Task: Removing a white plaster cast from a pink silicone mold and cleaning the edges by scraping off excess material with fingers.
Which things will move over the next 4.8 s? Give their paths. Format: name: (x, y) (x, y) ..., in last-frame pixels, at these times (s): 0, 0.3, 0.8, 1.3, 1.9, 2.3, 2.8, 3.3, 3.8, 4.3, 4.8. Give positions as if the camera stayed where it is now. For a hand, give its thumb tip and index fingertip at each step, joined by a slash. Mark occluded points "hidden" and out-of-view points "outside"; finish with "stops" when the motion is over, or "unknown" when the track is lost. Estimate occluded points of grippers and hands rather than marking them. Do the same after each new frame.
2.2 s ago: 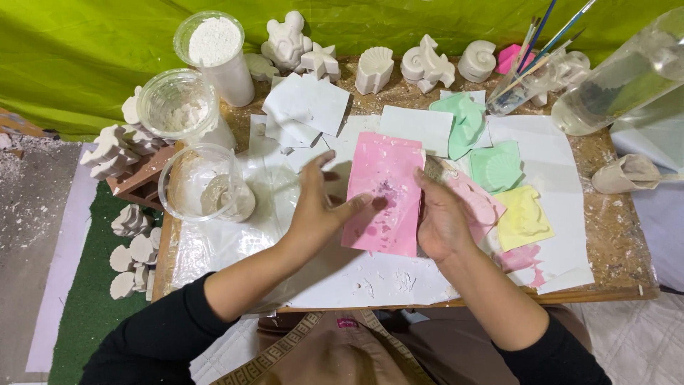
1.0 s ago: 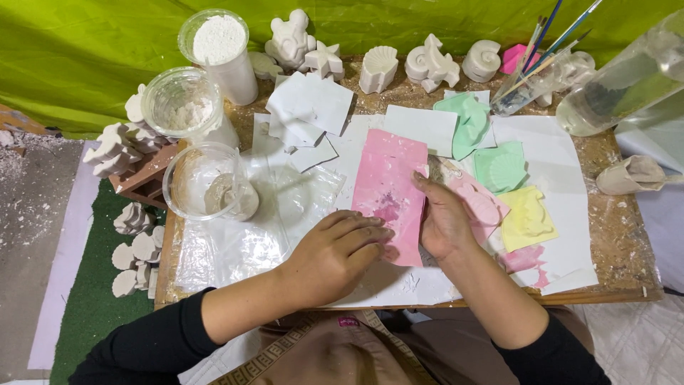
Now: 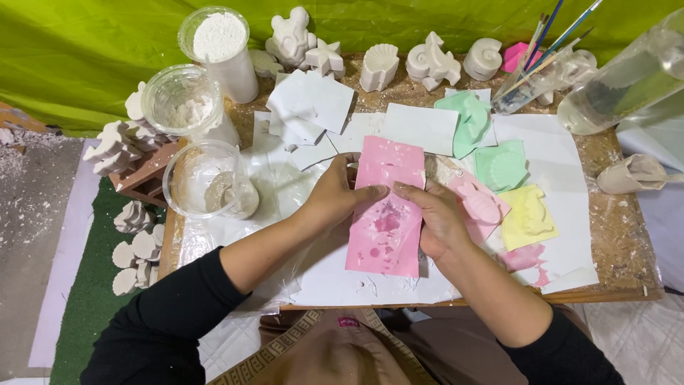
pink rectangular card: (386, 205) (382, 206) (374, 196) (380, 200) (394, 177) (395, 177) (394, 162) (347, 155) (344, 156) (347, 152) (342, 146)
pink starfish silicone mold: hidden hidden hidden hidden hidden hidden (413, 138) (357, 124) (363, 120) (367, 115) (365, 108)
white rectangular card: (420, 127) (420, 127) (420, 127) (420, 127) (420, 127) (420, 127) (420, 127) (420, 127) (420, 127) (420, 139) (400, 212)
left hand: (390, 190)/(367, 158) (384, 181)/(365, 158) (376, 165)/(357, 142) (374, 177)/(350, 122) (422, 259)/(406, 191) (424, 259)/(408, 188) (420, 232)/(386, 148) (271, 135)/(344, 103) (288, 126)/(336, 118) (284, 123)/(336, 112) (277, 113)/(333, 102)
right hand: (396, 188)/(399, 185) (390, 189)/(395, 180) (412, 188)/(401, 189) (397, 204)/(383, 199) (395, 194)/(385, 187) (397, 193)/(392, 184) (404, 161)/(412, 144) (347, 115)/(374, 125) (378, 101)/(371, 92) (433, 129)/(428, 118) (401, 193)/(400, 188)

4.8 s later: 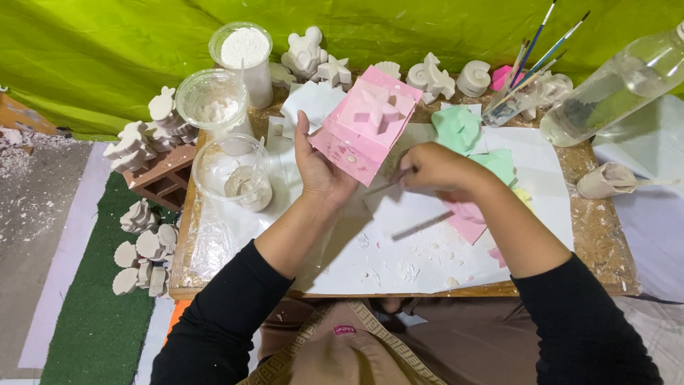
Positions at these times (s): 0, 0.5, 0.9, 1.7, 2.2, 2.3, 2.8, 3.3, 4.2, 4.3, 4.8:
pink rectangular card: (356, 141) (379, 146) (392, 152) (394, 150) (401, 142) (404, 141) (409, 128) (396, 80) stops
pink starfish silicone mold: (376, 109) (392, 119) (399, 125) (398, 128) (404, 126) (406, 124) (408, 121) (404, 109) stops
green dolphin silicone mold: (456, 128) (456, 128) (456, 128) (456, 128) (456, 128) (456, 128) (470, 107) (480, 95) (416, 126) (406, 109) (392, 78)
white plaster dolphin cast: hidden hidden hidden hidden hidden hidden hidden hidden (393, 167) (387, 157) (380, 145)
left hand: (303, 108)/(350, 102) (336, 106)/(374, 109) (351, 108)/(389, 116) (383, 123)/(373, 127) (387, 136)/(375, 133) (385, 138)/(373, 134) (395, 157)/(403, 154) (385, 162)/(394, 161) (370, 154)/(369, 163) (366, 149)/(363, 158) (352, 136)/(351, 148)
right hand: (405, 188)/(404, 185) (408, 109)/(433, 96) (412, 120)/(443, 98) (411, 125)/(426, 109) (430, 113)/(421, 111) (453, 107)/(453, 102) (455, 126)/(476, 117) (468, 113)/(490, 108) (415, 158)/(395, 154) (414, 148)/(393, 148) (412, 135)/(400, 131)

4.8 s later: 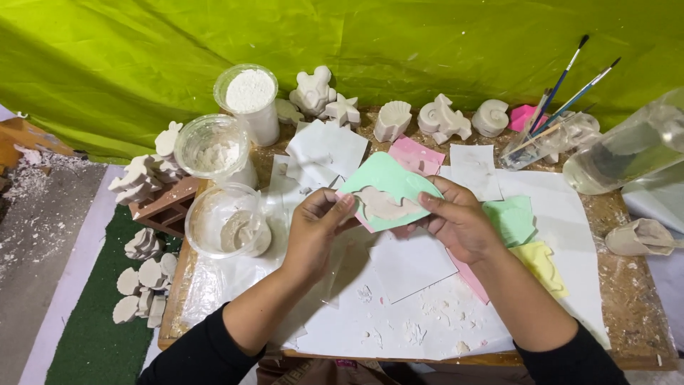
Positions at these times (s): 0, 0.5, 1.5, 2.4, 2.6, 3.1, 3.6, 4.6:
green dolphin silicone mold: (387, 189) (404, 173) (373, 176) (373, 186) (382, 194) (369, 198) (371, 206) (377, 217)
white plaster dolphin cast: (385, 204) (388, 204) (383, 211) (374, 220) (384, 229) (379, 232) (371, 241) (387, 249)
left hand: (354, 195)/(353, 206) (347, 191)/(347, 204) (341, 197)/(344, 212) (334, 199)/(342, 208) (349, 205)/(352, 218) (348, 202)/(355, 215) (345, 207)/(354, 216) (365, 216)/(361, 230)
right hand: (420, 196)/(407, 188) (424, 192)/(419, 197) (423, 195)/(417, 203) (409, 209)/(406, 208) (404, 220)/(397, 213) (398, 216)/(394, 221) (391, 231)/(389, 230) (358, 265)/(381, 221)

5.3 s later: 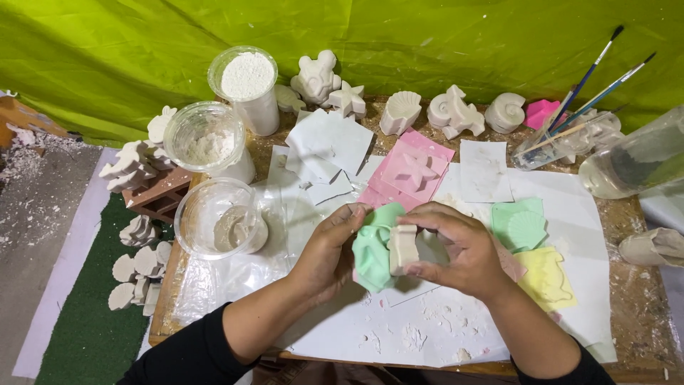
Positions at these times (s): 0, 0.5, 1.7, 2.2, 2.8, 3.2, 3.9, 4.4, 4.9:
green dolphin silicone mold: (375, 247) (373, 222) (390, 216) (391, 228) (396, 234) (399, 234) (412, 264) (401, 263) (398, 251)
white plaster dolphin cast: (403, 248) (403, 239) (427, 223) (425, 226) (425, 235) (431, 244) (451, 242) (461, 228) (437, 288)
left hand: (360, 206)/(374, 213) (388, 251)/(367, 201) (400, 259)/(381, 234) (390, 252)/(378, 246) (391, 249)/(386, 242) (392, 248)/(391, 238) (401, 273)/(399, 253) (378, 264)/(383, 237) (374, 253)/(379, 244)
right hand: (405, 270)/(403, 223) (388, 258)/(396, 211) (421, 229)/(429, 192) (429, 224)/(424, 197) (433, 232)/(422, 209) (439, 238)/(431, 207) (467, 238)/(462, 205) (471, 223)/(465, 194) (430, 273)/(440, 260)

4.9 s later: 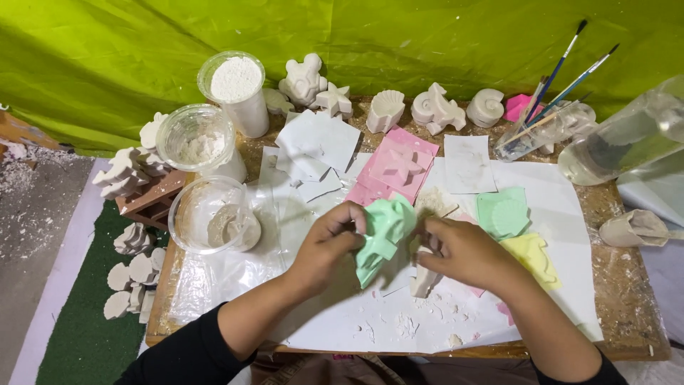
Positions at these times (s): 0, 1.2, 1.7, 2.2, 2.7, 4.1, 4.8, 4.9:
green dolphin silicone mold: (384, 235) (395, 235) (529, 218) (510, 231) stops
white plaster dolphin cast: (425, 274) (439, 272) (439, 272) (431, 267) (382, 233) (332, 215) (349, 214) (348, 212)
flat plaster-coated scraping stick: hidden hidden hidden hidden hidden (421, 196) (378, 201) (378, 200)
left hand: (363, 241)/(368, 233) (373, 237)/(359, 207) (377, 237)/(372, 211) (376, 234)/(368, 211) (368, 219)/(388, 204) (339, 191)/(353, 197) (341, 198)/(371, 191) (340, 198)/(373, 191)
right hand: (418, 260)/(428, 248) (405, 238)/(414, 217) (513, 227)/(502, 230) (426, 266)/(429, 238) (373, 235)/(383, 196) (418, 212)/(413, 211) (385, 226)/(383, 193) (385, 222)/(382, 190)

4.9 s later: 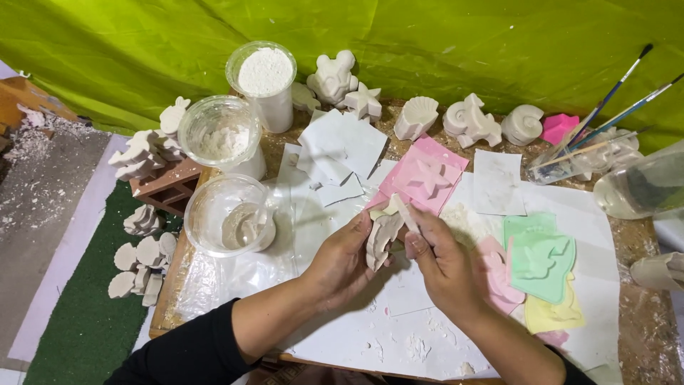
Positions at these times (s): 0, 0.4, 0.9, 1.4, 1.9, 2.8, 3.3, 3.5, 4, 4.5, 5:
flat plaster-coated scraping stick: (406, 216) (405, 218) (443, 207) (451, 212) (411, 208) (388, 228) (387, 228) (380, 239) (379, 240) (385, 236) (375, 244)
left hand: (368, 212)/(402, 207) (368, 210)/(397, 211) (363, 206)/(395, 213) (363, 208)/(394, 210) (368, 209)/(403, 213) (371, 210)/(398, 225) (366, 210)/(391, 224) (367, 205)/(393, 223) (375, 208)/(400, 225) (372, 205)/(399, 223) (366, 207)/(388, 224)
right hand: (411, 240)/(411, 206) (414, 242)/(409, 208) (444, 223)/(428, 217) (455, 215)/(444, 225) (430, 230)/(422, 205) (410, 251)/(397, 237) (414, 250)/(400, 232) (402, 259)/(390, 246) (396, 256)/(388, 246) (407, 254)/(397, 244) (399, 260)/(389, 255)

